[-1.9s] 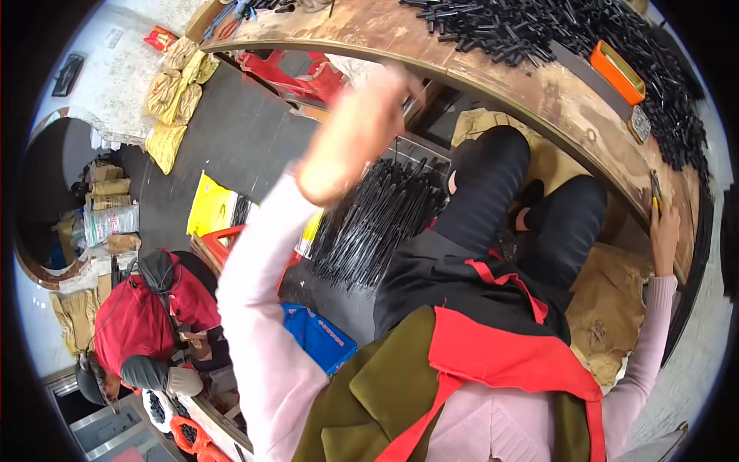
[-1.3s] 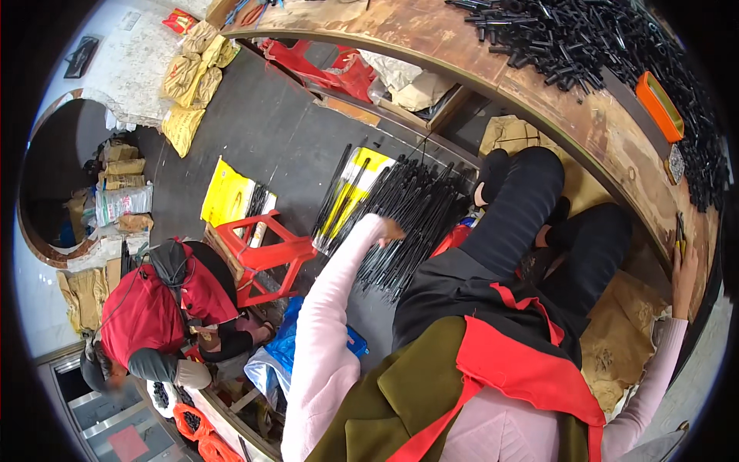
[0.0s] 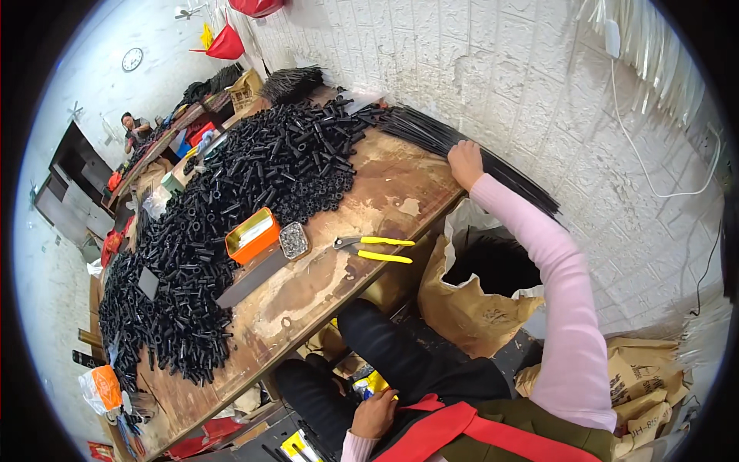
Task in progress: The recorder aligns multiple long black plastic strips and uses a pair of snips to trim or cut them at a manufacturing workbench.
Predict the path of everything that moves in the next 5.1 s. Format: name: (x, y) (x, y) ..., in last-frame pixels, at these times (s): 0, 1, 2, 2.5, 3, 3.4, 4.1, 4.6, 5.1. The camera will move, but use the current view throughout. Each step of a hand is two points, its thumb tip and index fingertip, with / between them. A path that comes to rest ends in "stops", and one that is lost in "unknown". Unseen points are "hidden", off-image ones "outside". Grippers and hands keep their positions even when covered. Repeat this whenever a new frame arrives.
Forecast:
bundle of long black strips: hidden (454, 112) (194, 356) (231, 311) (231, 339) (230, 353) (238, 365) (227, 331) (266, 324)
left hand: (396, 400)/(394, 393) (382, 407)/(381, 400) (235, 395)/(248, 388) (252, 348)/(279, 341) (221, 344)/(242, 311) (237, 366)/(260, 342) (237, 383)/(268, 363) (222, 354)/(254, 328) (232, 312)/(241, 300)
right hand: (458, 157)/(458, 155) (446, 108)/(447, 109) (258, 363)/(251, 342) (218, 177)/(218, 172) (150, 239)/(151, 257) (166, 300)/(164, 298) (193, 336)/(192, 341) (204, 346)/(199, 334) (281, 358)/(275, 355)

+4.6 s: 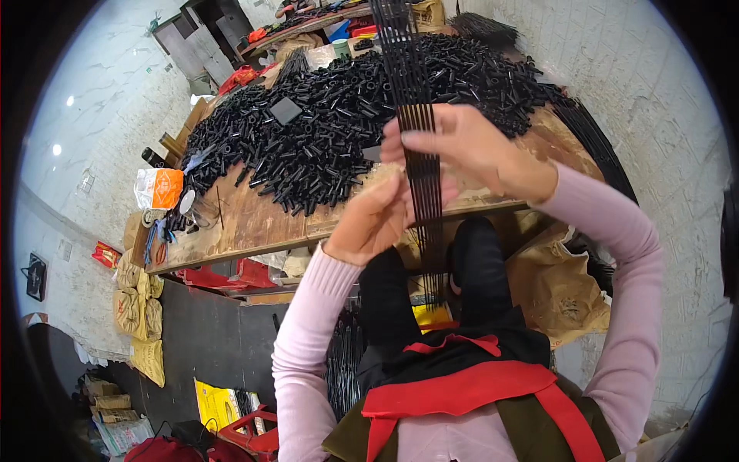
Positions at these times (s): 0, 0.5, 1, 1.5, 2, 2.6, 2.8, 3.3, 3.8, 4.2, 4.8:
bundle of long black strips: (420, 156) (408, 191) (415, 178) (414, 161) (411, 166) (411, 187) (410, 186) (410, 185) (410, 186) (411, 197) (421, 191)
thin metal wire: hidden hidden hidden hidden hidden hidden hidden (420, 168) (422, 168) (397, 181) (420, 236)
left hand: (395, 174)/(430, 174) (380, 165)/(390, 162) (411, 207)/(415, 194) (430, 221)/(436, 187) (416, 187)/(416, 165) (406, 172)/(410, 160) (404, 171)/(408, 160) (410, 178)/(416, 167) (411, 180)/(416, 165) (411, 229)/(413, 190) (423, 235)/(435, 193)
right hand: (403, 150)/(389, 144) (405, 226)/(397, 222) (420, 225)/(407, 200) (429, 120)/(429, 120) (442, 138)/(428, 126) (461, 180)/(417, 156) (458, 184)/(417, 157) (459, 176)/(436, 159) (466, 173)/(443, 156) (452, 147)/(437, 134) (429, 119)/(429, 118)

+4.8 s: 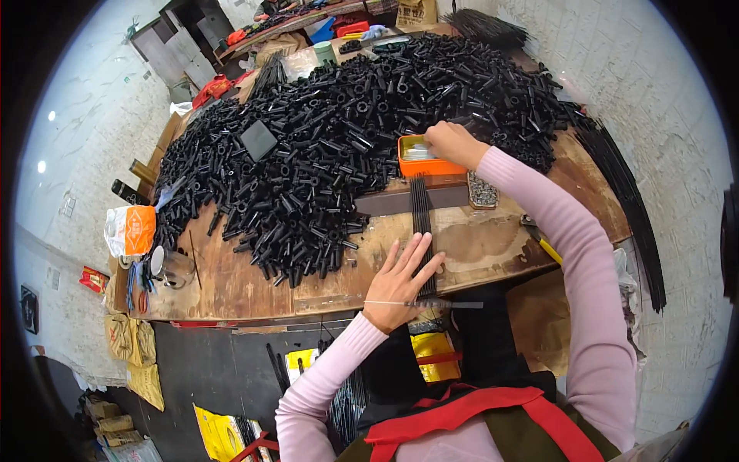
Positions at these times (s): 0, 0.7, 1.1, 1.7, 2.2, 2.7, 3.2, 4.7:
thin metal wire: (425, 304) (427, 332) hidden hidden hidden (428, 334) hidden (431, 315)
right hand: (431, 146)/(430, 144) (454, 187)/(445, 181) (449, 190)/(431, 177) (444, 186)/(430, 178) (446, 188)/(434, 179) (446, 189)/(435, 181) (437, 182)/(429, 175) (434, 151)/(433, 147)

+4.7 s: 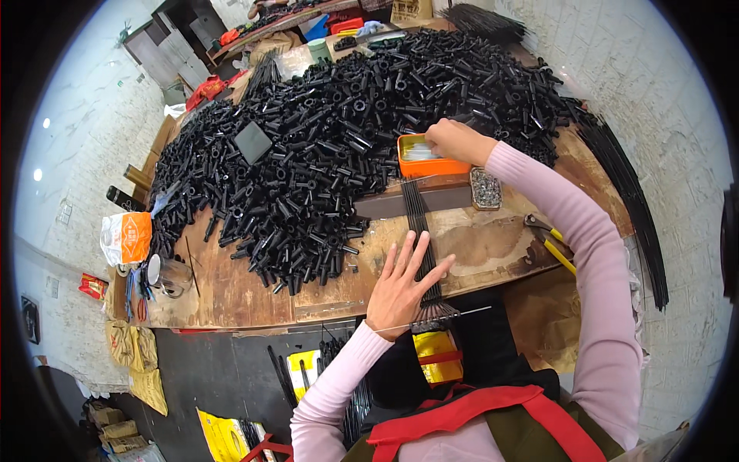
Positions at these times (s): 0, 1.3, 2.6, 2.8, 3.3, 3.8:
bundle of long black strips: (421, 248) (433, 313) (436, 314) (435, 314) (427, 283) (491, 260)
thin metal wire: hidden (414, 189) (411, 191) (410, 191) (442, 269) (484, 398)
left hand: (438, 303)/(449, 254) (412, 306)/(449, 273) (415, 307)/(450, 273) (412, 306)/(448, 273) (422, 241)/(426, 213) (488, 335)/(498, 337)
right hand: (437, 149)/(436, 145) (445, 189)/(428, 184) (424, 186)/(419, 183) (441, 183)/(437, 178) (437, 343)/(412, 322) (496, 132)/(456, 148)

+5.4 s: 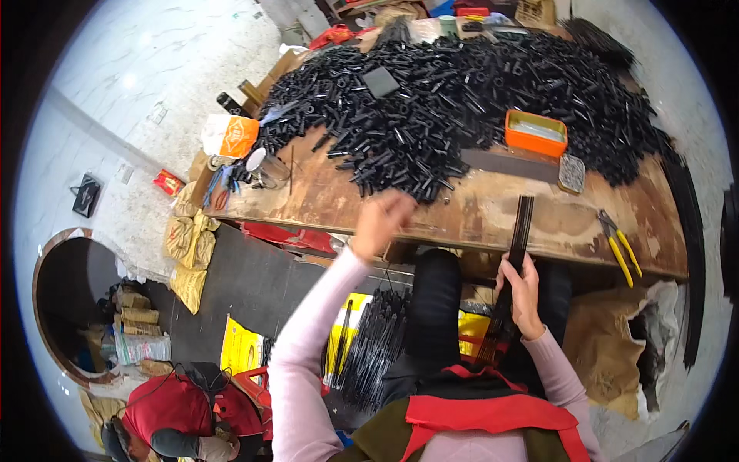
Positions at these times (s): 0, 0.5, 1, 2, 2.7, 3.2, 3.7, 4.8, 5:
bundle of long black strips: (510, 277) (502, 272) (503, 276) (508, 280) (532, 279) (500, 277) (488, 366) (487, 398) (488, 398)
black plastic tube runner: hidden (354, 108) (420, 201) (504, 246) (578, 196) (529, 197) (436, 203) (430, 285) (426, 295)
left hand: (417, 217)/(421, 215) (366, 113)/(352, 115) (418, 199)/(422, 197) (511, 224)/(523, 217) (571, 194)/(583, 192) (541, 204)/(536, 200) (469, 212)/(472, 202) (448, 273)/(453, 268) (451, 289)/(459, 284)
right hand: (504, 266)/(505, 264) (493, 263)/(494, 263) (495, 261)/(496, 262) (507, 253)/(499, 257) (527, 272)/(520, 274) (511, 260)/(494, 269) (483, 334)/(479, 334) stops

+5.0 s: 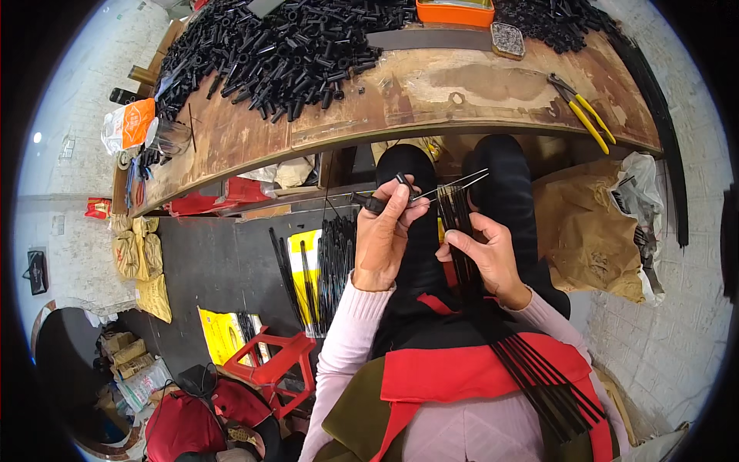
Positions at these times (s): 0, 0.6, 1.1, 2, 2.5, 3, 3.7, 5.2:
thin metal wire: (455, 191) (457, 192) (453, 192) (444, 195) (441, 192) (439, 189) (448, 195) (444, 189)
thin metal wire: (454, 184) (456, 185) (452, 186) (442, 191) (438, 187) (437, 186) (446, 188) (440, 185)
black plastic tube runner: (369, 203) (374, 206) (374, 209) (375, 218) (382, 217) (393, 218) (420, 170) (412, 160)
left hand: (397, 188)/(406, 180) (407, 195)/(416, 186) (410, 198)/(417, 187) (418, 213)/(416, 189) (415, 211)/(418, 187) (411, 207)/(429, 198) (428, 174)/(449, 175) (414, 170)/(410, 153)
right hand: (449, 233)/(446, 232) (448, 238)/(443, 233) (445, 239)/(440, 234) (439, 239)/(436, 231) (442, 229)/(434, 223) (444, 228)/(431, 222) (447, 228)/(431, 212) (443, 224)/(429, 205)

